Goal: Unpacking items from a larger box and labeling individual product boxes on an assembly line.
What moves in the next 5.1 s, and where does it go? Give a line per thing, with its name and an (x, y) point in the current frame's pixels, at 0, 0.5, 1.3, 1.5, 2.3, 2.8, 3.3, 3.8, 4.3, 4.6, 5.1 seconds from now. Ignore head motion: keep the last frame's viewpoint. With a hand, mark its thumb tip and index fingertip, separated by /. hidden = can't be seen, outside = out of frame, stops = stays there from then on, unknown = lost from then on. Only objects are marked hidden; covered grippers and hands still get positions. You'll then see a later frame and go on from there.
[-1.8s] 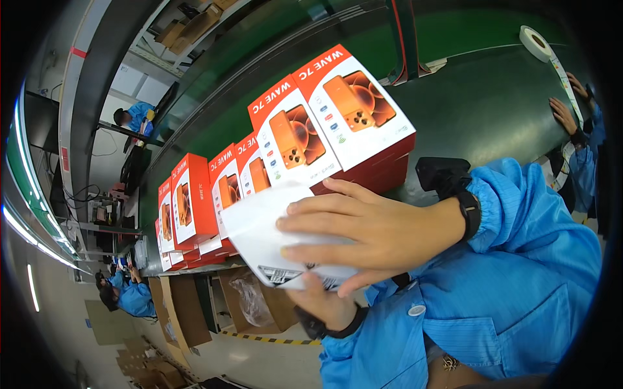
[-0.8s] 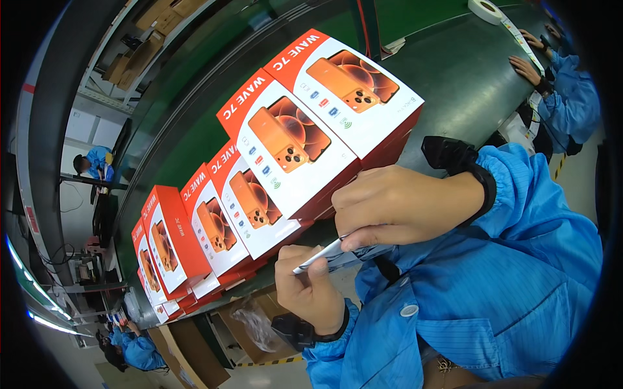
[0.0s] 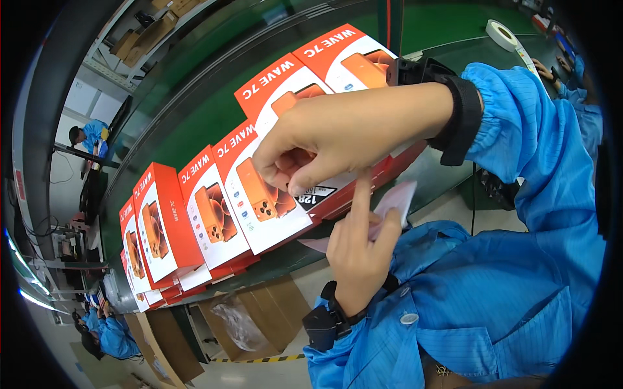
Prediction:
white sticker sheet: (389, 209) (391, 200) (372, 227) (383, 259) (445, 172) (443, 172) (466, 191) (493, 195) (486, 162) (407, 241) (364, 246)
pair of orange phone boxes: (321, 88) (321, 88) (321, 88) (321, 88) (321, 88) (321, 88) (321, 88) (453, 78) (470, 100) stops
row of three orange phone boxes: (258, 190) (258, 190) (258, 190) (258, 190) (258, 190) (258, 190) (258, 190) (258, 190) (258, 190) (258, 190) (315, 149)
three stacks of orange phone boxes: hidden hidden hidden hidden hidden hidden hidden hidden (328, 185) (328, 185) (343, 169)
triangular 128 sticker: (316, 197) (315, 205) (303, 203) (303, 203) (303, 203) (303, 203) (303, 203) hidden hidden hidden hidden
triangular 128 sticker: hidden hidden hidden hidden (383, 158) (384, 163) (379, 156) (499, 120) hidden hidden hidden
left hand: (389, 221)/(388, 215) (383, 212)/(378, 207) (351, 233)/(341, 233) (320, 246)/(336, 235) (432, 185)/(430, 178) (429, 186)/(426, 179) (449, 200)/(439, 188) (453, 143)/(443, 152) (472, 121)/(470, 118) (341, 251)/(350, 236) (312, 255)/(307, 246)
right hand: (294, 198)/(294, 185) (301, 205)/(304, 188) (306, 202)/(302, 170) (353, 241)/(339, 224) (380, 143)/(378, 137) (381, 146)/(384, 138) (373, 129)/(353, 86) (513, 92)/(486, 61) (496, 101)/(494, 83) (419, 104)/(405, 97) (359, 82)/(348, 91)

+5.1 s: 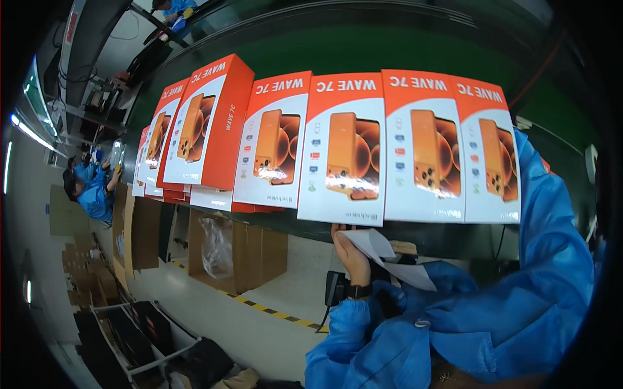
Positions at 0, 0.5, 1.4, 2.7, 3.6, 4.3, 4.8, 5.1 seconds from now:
white sticker sheet: (387, 257) (430, 258) (416, 287) (378, 302) (460, 313) (425, 309) (456, 288) (458, 289)
row of three orange phone boxes: (423, 148) (433, 157) (519, 192) stops
three stacks of orange phone boxes: (423, 180) (436, 185) (474, 220) (474, 220) (474, 220) hidden hidden hidden
triangular 128 sticker: hidden hidden hidden hidden hidden (509, 348) (428, 258) (429, 258)
left hand: (338, 234)/(337, 221) (366, 237)/(369, 231) (367, 263)/(373, 259) (321, 272)/(329, 273) (468, 317)/(446, 268) (416, 296)/(412, 291) (435, 293)/(444, 288) (442, 294)/(446, 286)
right hand: (479, 113)/(462, 112) (476, 101)/(462, 107) (544, 123)/(532, 114) (540, 342)/(542, 317) (472, 323)/(478, 303) (487, 340)/(495, 333) (426, 247)/(432, 242) (426, 250)/(432, 244)

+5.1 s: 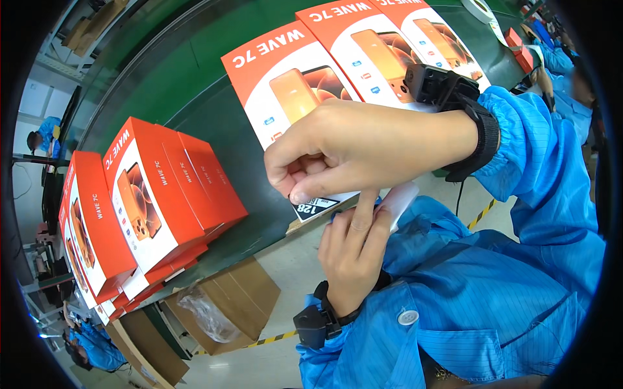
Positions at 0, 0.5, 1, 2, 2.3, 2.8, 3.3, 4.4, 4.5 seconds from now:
white sticker sheet: (399, 204) (406, 213) (400, 270) (459, 199) (458, 201) (463, 208) (445, 195) (488, 157) (488, 154)
left hand: (388, 220)/(382, 211) (385, 230)/(379, 222) (340, 250)/(355, 240) (449, 180)/(431, 179) (448, 182)/(430, 181) (442, 182)/(426, 186) (455, 211)/(398, 162) (477, 165)/(482, 158) (478, 158)/(481, 153)
right hand: (302, 200)/(305, 189) (298, 185)/(285, 147) (381, 253)/(367, 241) (395, 131)/(393, 125) (389, 132)/(392, 130) (370, 121)/(362, 79) (471, 212)/(438, 176) (466, 90)/(460, 86) (462, 91)/(456, 88)

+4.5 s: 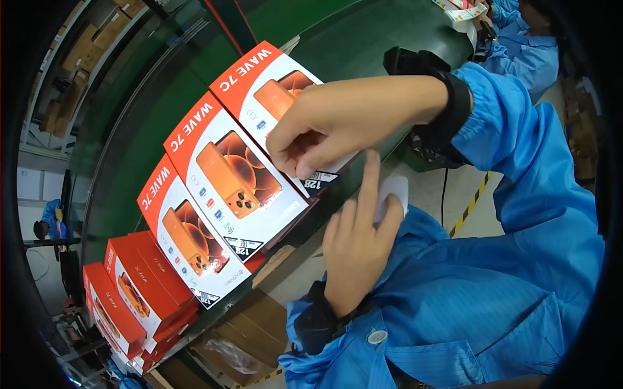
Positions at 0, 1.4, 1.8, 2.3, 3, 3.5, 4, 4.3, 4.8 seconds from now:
white sticker sheet: (393, 198) (385, 181) (395, 193) (269, 292) (410, 113) (360, 234) (297, 281) (311, 266) (311, 268)
row of three orange phone boxes: (234, 175) (234, 175) (234, 175) (274, 141) (400, 56) (386, 62) stops
triangular 128 sticker: (243, 247) (243, 247) (243, 247) (292, 223) (368, 121) (408, 66) hidden hidden hidden
triangular 128 sticker: (317, 181) (316, 179) (310, 181) (361, 152) (401, 101) (427, 66) hidden hidden hidden
left hand: (381, 207)/(382, 203) (379, 199)/(374, 191) (388, 212)/(382, 201) (209, 279)/(216, 269) (387, 101)/(372, 95) (306, 221)/(314, 219) (257, 281)/(268, 275) (300, 269)/(292, 267) (300, 264)/(291, 265)
right hand: (300, 175)/(300, 168) (301, 178)/(295, 170) (303, 161)/(285, 121) (386, 91)/(361, 57) (426, 53)/(419, 37) (339, 211)/(327, 204) (260, 284)/(256, 281) (221, 278)/(221, 271) (223, 276)/(222, 270)

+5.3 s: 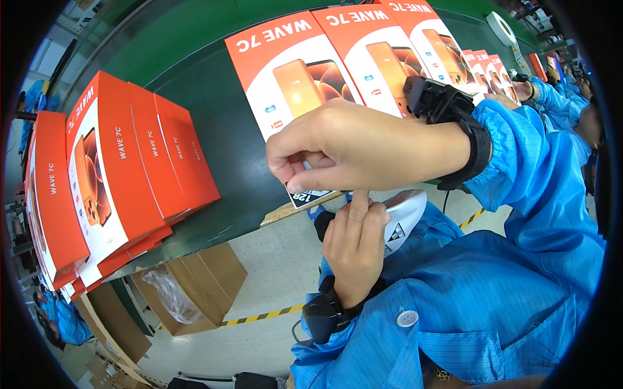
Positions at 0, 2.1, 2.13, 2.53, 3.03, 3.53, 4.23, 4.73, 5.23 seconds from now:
white sticker sheet: (403, 220) (419, 225) (420, 225) (438, 196) (438, 187) (441, 198) (446, 213) (458, 205) (474, 176)
left hand: (382, 211)/(376, 209) (369, 208)/(352, 189) (371, 207)/(353, 189) (425, 213)/(427, 206) (432, 201)/(426, 199) (435, 200)/(424, 199) (406, 183)/(397, 185) (428, 170)/(419, 184) (463, 161)/(460, 161)
right hand: (302, 187)/(306, 177) (433, 188)/(432, 174) (434, 189)/(432, 176) (405, 142)/(398, 135) (398, 149)/(401, 144) (383, 128)/(378, 85) (509, 171)/(500, 154) (529, 162)/(525, 159) (455, 111)/(456, 108)

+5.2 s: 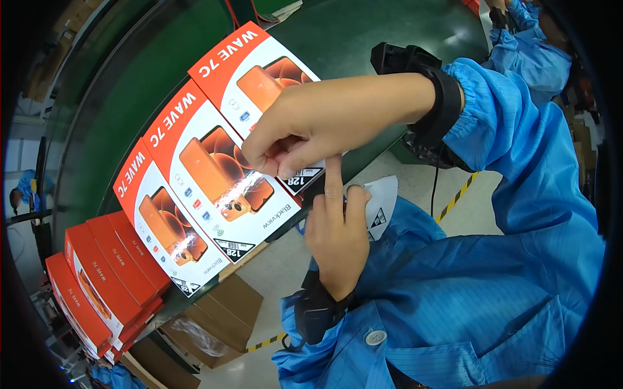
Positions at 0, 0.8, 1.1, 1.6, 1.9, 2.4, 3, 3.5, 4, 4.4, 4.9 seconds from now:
white sticker sheet: (380, 206) (377, 211) (248, 280) (444, 159) (433, 118) (366, 208) (293, 302) (269, 288) (282, 258) (282, 256) (255, 296)
row of three orange phone boxes: (219, 173) (219, 173) (224, 163) (417, 49) (406, 52) (399, 51) stops
triangular 128 sticker: (234, 250) (234, 250) (236, 242) (440, 92) hidden hidden hidden hidden hidden hidden hidden
triangular 128 sticker: (302, 178) (287, 180) (301, 169) (465, 65) (448, 66) hidden hidden hidden hidden hidden hidden
triangular 128 sticker: hidden hidden hidden hidden hidden hidden hidden (188, 291) (205, 263) (206, 263) (194, 265)
left hand: (361, 193)/(355, 195) (360, 195)/(351, 197) (170, 289)/(164, 267) (402, 104)/(395, 105) (396, 84)/(390, 87) (352, 193)/(299, 168) (246, 283)/(251, 277) (249, 289)/(245, 290) (274, 258)/(270, 257) (276, 255)/(268, 255) (230, 284)/(237, 279)
right hand: (289, 171)/(291, 165) (278, 152)/(257, 125) (302, 91)/(293, 33) (463, 46)/(447, 32) (439, 46)/(436, 26) (382, 201)/(353, 164) (284, 268)/(269, 261) (197, 274)/(195, 266) (200, 258)/(199, 251) (202, 257)/(197, 253) (222, 283)/(209, 270)

